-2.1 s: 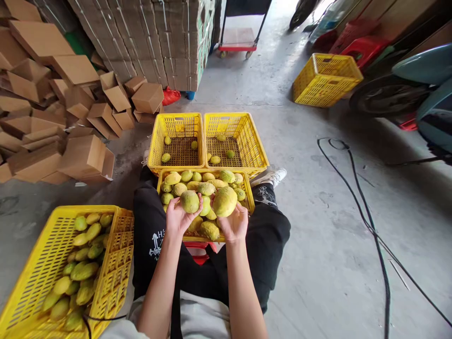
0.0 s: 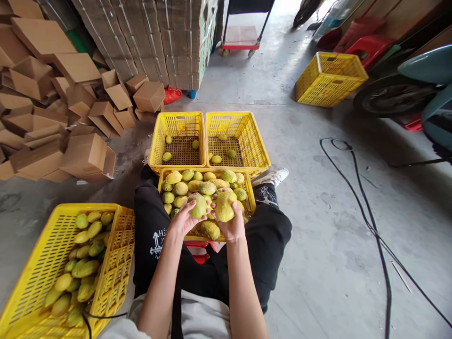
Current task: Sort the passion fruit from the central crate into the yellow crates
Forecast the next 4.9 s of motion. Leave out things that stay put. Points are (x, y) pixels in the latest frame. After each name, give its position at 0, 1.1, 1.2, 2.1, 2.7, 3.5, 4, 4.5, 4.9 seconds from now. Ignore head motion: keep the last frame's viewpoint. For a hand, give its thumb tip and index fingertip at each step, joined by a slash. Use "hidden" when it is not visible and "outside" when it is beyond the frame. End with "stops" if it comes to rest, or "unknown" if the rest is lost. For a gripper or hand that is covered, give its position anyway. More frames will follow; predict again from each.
small green passion fruit: (198, 205) (187, 202) (187, 199) (178, 202) (197, 204) (202, 203) (198, 206) (197, 203) (194, 206)
left hand: (197, 200)/(200, 195) (179, 193)/(189, 188) (178, 193)/(189, 187) (170, 194)/(182, 192) (188, 195)/(201, 193) (195, 197)/(203, 193) (196, 195)/(202, 195) (193, 197)/(197, 193) (195, 197)/(198, 196)
right hand: (231, 201)/(224, 191) (236, 202)/(227, 192) (237, 202)/(227, 190) (238, 207)/(225, 196) (244, 209)/(234, 189) (245, 207)/(237, 189) (241, 204)/(231, 190) (239, 201)/(230, 188) (229, 202)/(222, 192)

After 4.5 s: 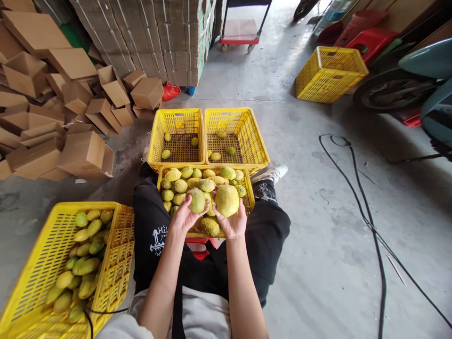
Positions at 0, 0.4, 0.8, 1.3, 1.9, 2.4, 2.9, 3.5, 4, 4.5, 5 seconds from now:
small green passion fruit: (196, 201) (194, 204) (186, 209) (180, 209) (209, 162) (219, 148) (231, 133) stops
large yellow passion fruit: (227, 201) (221, 204) (217, 204) (187, 145) hidden hidden (194, 148) stops
oval yellow-green passion fruit: (203, 202) (203, 202) (203, 202) (203, 202) (203, 202) (203, 202) (202, 201) (200, 199) (195, 197) (185, 197) (182, 210)
wrinkled yellow passion fruit: hidden hidden hidden hidden hidden hidden hidden (235, 218) (237, 224) (239, 215) (221, 215)
left hand: (192, 195)/(196, 190) (194, 195)/(197, 193) (183, 199)/(183, 201) (176, 199)/(176, 201) (201, 160)/(211, 158) (183, 133)/(201, 127) (218, 194)/(219, 183) (207, 205)/(206, 192) (201, 206)/(194, 188) (188, 195)/(184, 190) (175, 203)/(185, 201)
right hand: (238, 198)/(229, 185) (228, 199)/(221, 189) (222, 196)/(218, 196) (219, 149)/(208, 144) (248, 209)/(242, 199) (237, 212)/(234, 203) (228, 212)/(226, 206) (233, 211)/(233, 208) (234, 217)/(241, 217) (241, 212)/(239, 207) (227, 211)/(218, 202)

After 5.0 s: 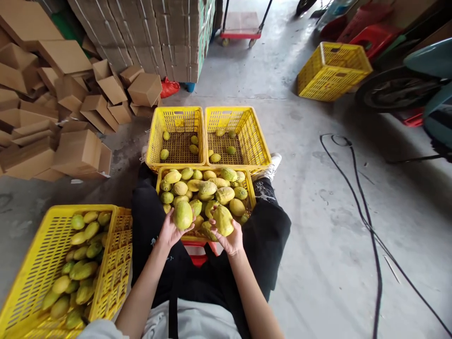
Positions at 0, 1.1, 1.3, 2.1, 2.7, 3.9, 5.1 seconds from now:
oval yellow-green passion fruit: (183, 215) (188, 217) (190, 218) (191, 220) (190, 214) stops
wrinkled yellow passion fruit: (223, 220) (223, 221) (218, 221) (217, 220) (216, 215) (219, 219) (214, 219)
left hand: (175, 207)/(186, 205) (183, 211)/(192, 206) (187, 213)/(196, 208) (188, 213)/(195, 207) (182, 208)/(190, 206) stops
right hand: (230, 217)/(220, 207) (229, 218)/(219, 211) (223, 219)/(215, 209) (222, 216)/(214, 208) (224, 212)/(215, 205) (226, 216)/(217, 207) (220, 215)/(212, 210)

